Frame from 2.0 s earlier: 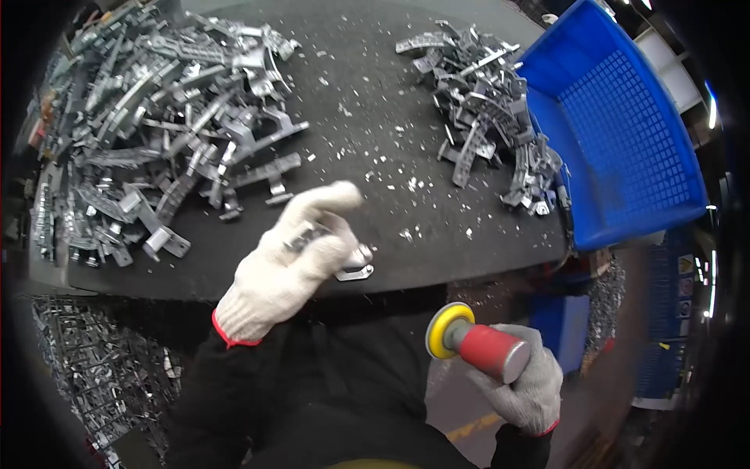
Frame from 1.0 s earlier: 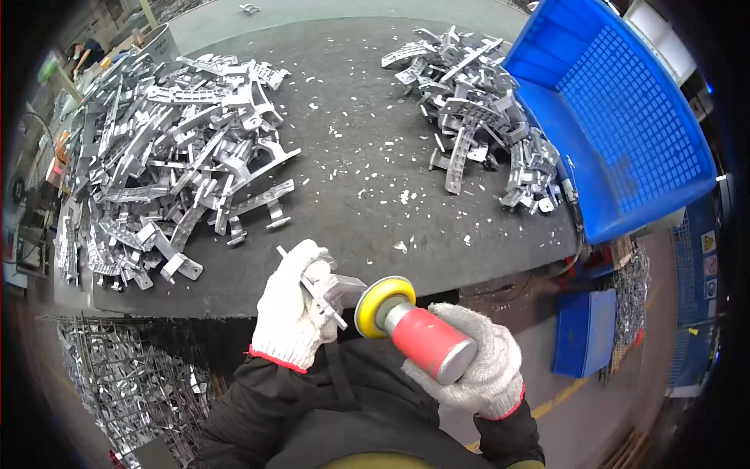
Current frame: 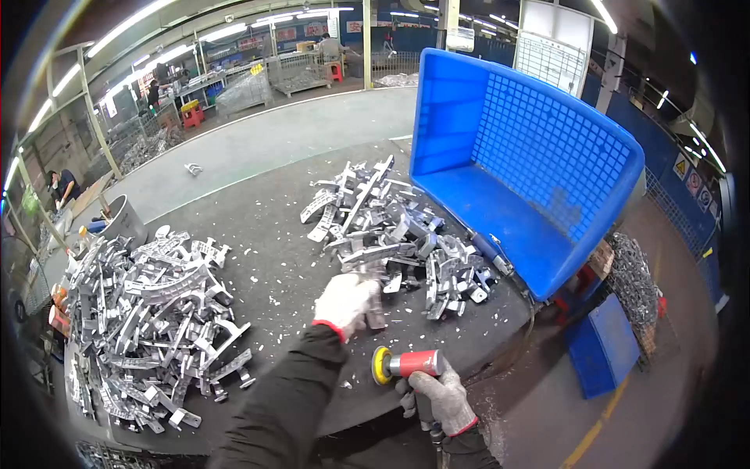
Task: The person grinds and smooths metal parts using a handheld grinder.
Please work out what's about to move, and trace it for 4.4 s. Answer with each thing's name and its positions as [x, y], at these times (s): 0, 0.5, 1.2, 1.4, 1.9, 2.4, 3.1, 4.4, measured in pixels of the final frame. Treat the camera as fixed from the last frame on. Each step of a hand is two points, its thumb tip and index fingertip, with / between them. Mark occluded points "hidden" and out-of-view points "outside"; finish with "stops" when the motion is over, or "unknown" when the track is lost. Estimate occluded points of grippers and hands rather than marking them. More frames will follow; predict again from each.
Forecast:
red handheld grinder with yellow disc: [410, 365] [409, 361] [359, 440] [336, 437] [343, 451] [288, 455] [375, 455] [399, 445]
curved silver metal bracket: [373, 305] [279, 356] [313, 429] [314, 433] [314, 430] [316, 428] [299, 414] [313, 419]
left hand: [367, 284]/[361, 287] [316, 397]/[302, 360] [286, 451]/[298, 442] [289, 454]/[298, 447] [287, 452]/[296, 447] [283, 444]/[298, 439] [291, 416]/[295, 398] [308, 412]/[315, 407]
right hand: [408, 377]/[409, 364] [415, 376]/[411, 359] [366, 460]/[368, 422] [344, 465]/[341, 418] outside/[346, 432] outside/[288, 438] outside/[384, 438] outside/[410, 429]

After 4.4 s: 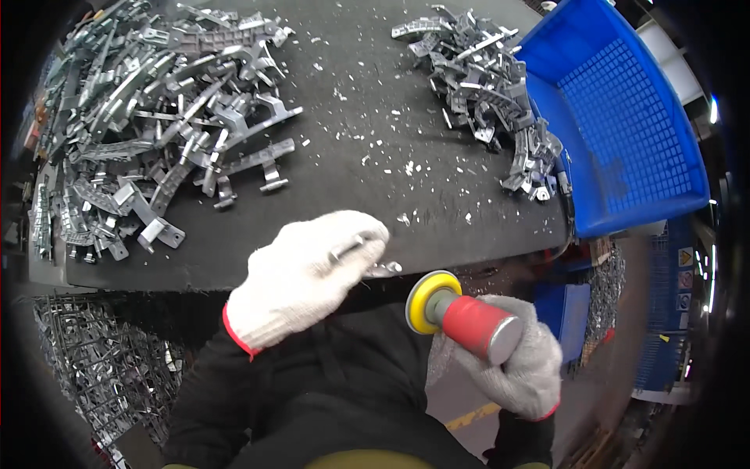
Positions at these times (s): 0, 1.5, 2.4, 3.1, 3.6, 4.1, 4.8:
red handheld grinder with yellow disc: [468, 321] [447, 311] [478, 296] [472, 253] [473, 235] [450, 242] [464, 247]
curved silver metal bracket: [366, 258] hidden hidden hidden hidden hidden [237, 117]
small heap of silver metal brackets: [486, 94] [486, 94] [474, 105] [489, 120] [439, 117] [434, 135] [436, 118]
left hand: [372, 246]/[382, 241] [235, 102]/[233, 61] [540, 189]/[536, 173] [556, 140]/[544, 129] [504, 89]/[477, 73] [487, 99]/[455, 86] [465, 230]/[444, 212]
right hand: [453, 356]/[492, 305] [429, 334]/[466, 305] [470, 317]/[488, 293] [470, 273]/[472, 253] [473, 260]/[479, 238] [457, 262]/[450, 241] [461, 267]/[461, 246]

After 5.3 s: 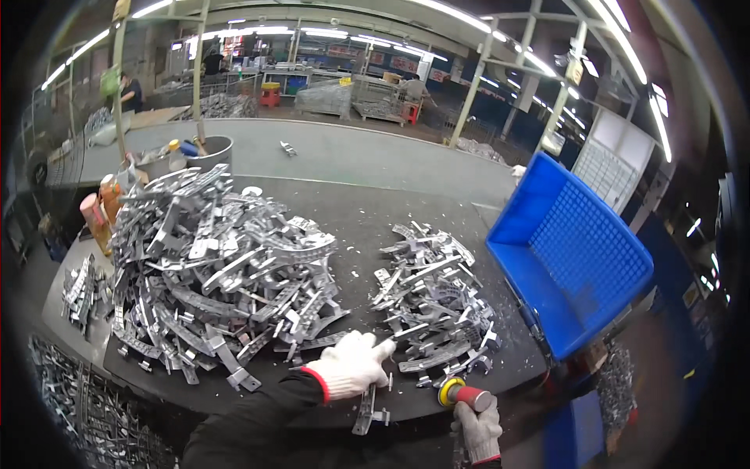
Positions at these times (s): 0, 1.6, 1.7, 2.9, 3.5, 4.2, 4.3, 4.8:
red handheld grinder with yellow disc: [466, 395] [443, 437] [438, 438] [430, 450] [387, 446] [382, 443] [389, 452] [412, 418]
curved silver metal bracket: [369, 401] [373, 429] [374, 430] [389, 433] [388, 427] [388, 426] [388, 428] [379, 430]
left hand: [382, 381]/[390, 367] [345, 435]/[355, 430] [346, 435]/[356, 430] [349, 436]/[357, 437] [349, 432]/[358, 431] stops
right hand: [460, 407]/[473, 401] [433, 458]/[457, 423] [430, 457]/[452, 421] outside/[442, 432] [388, 465]/[398, 429] [387, 461]/[392, 428] [394, 468]/[399, 435] [409, 440]/[424, 404]

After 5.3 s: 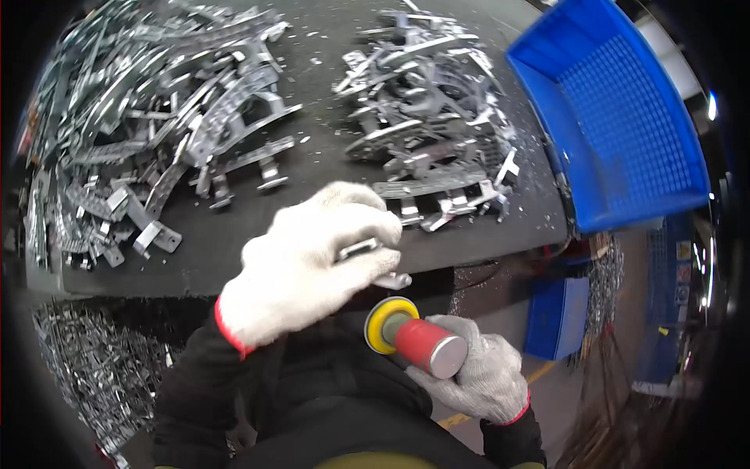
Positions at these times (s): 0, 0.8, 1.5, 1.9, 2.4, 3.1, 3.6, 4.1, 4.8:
red handheld grinder with yellow disc: [418, 340] [498, 359] [471, 339] [436, 338] [427, 316] [422, 320] [405, 330] [395, 330] [394, 323]
curved silver metal bracket: [375, 264] [396, 287] [323, 253] [323, 266] [220, 148] [223, 106] stops
left hand: [374, 259]/[390, 238] [406, 272]/[414, 257] [312, 169]/[338, 176] [309, 199]/[338, 216] [253, 98]/[234, 67] [366, 78]/[352, 77] [368, 97]/[353, 62] [379, 84]/[372, 72] [360, 137]/[369, 115]
right hand: [409, 373]/[439, 320] [468, 396]/[505, 328] [448, 370]/[488, 326] [417, 373]/[451, 316] [412, 349]/[450, 300] [410, 349]/[440, 304] [397, 359]/[422, 312] [388, 357]/[410, 314] [389, 352]/[406, 309]

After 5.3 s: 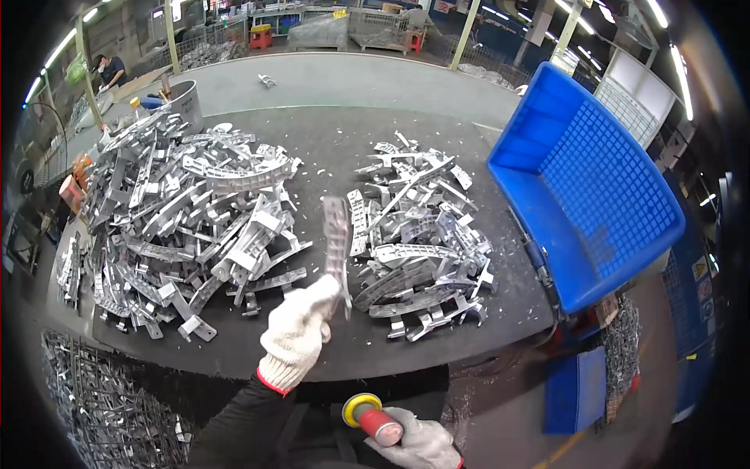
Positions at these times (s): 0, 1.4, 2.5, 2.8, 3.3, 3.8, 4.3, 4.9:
red handheld grinder with yellow disc: [374, 420] [341, 412] [354, 429] [297, 406] [348, 430] [386, 416] [379, 407] [399, 427]
curved silver metal bracket: [322, 299] [291, 389] [293, 385] [297, 381] [280, 378] [325, 370] [319, 373] [330, 373]
curved silver metal bracket: [337, 246] [343, 309] stops
left hand: [321, 306]/[332, 284] [273, 402]/[281, 412] [273, 402]/[278, 411] [275, 400]/[288, 409] [257, 394]/[263, 397] [325, 366]/[327, 326] [321, 365]/[329, 347] [323, 360]/[333, 343]
right hand: [368, 441]/[383, 408] [335, 446]/[349, 391] [352, 454]/[364, 409] [304, 434]/[304, 384] [351, 453]/[357, 411] [380, 447]/[398, 399] [375, 433]/[395, 391] [391, 459]/[399, 405]

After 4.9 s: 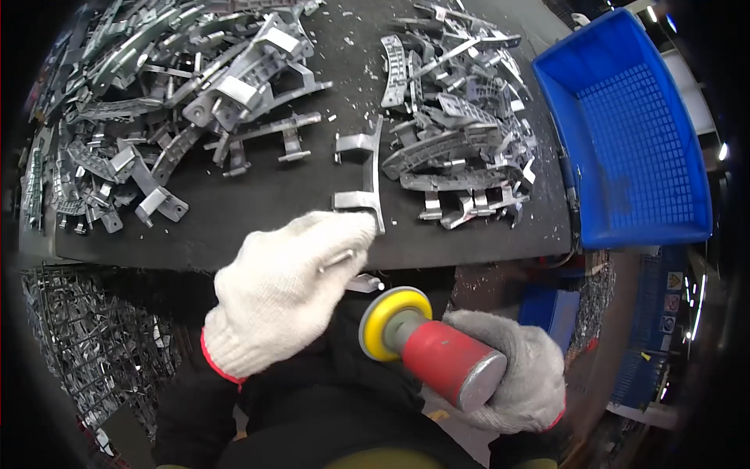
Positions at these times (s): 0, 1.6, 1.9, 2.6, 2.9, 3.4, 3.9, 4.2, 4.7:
red handheld grinder with yellow disc: [437, 354] [433, 327] [428, 333] [442, 340] [452, 329] [380, 312] [368, 307] [337, 312] [327, 336]
curved silver metal bracket: [352, 271] [332, 73] [343, 59] [336, 54] stops
curved silver metal bracket: [371, 174] [371, 174] [371, 174] [352, 248] [326, 307] [321, 276] [325, 272] [327, 268] [311, 266]
left hand: [342, 250]/[360, 224] [339, 122]/[372, 83] [371, 125]/[372, 117] [325, 227]/[332, 177] [269, 300]/[272, 284] [276, 295]/[290, 285] [275, 294]/[291, 286] [277, 293]/[293, 286] [259, 285]/[272, 274]
right hand: [423, 398]/[441, 323] [414, 359]/[452, 313] [409, 361]/[446, 318] [419, 366]/[460, 329] [438, 361]/[469, 313] [370, 347]/[399, 282] [357, 350]/[384, 277] [335, 352]/[353, 281] [329, 370]/[345, 308]

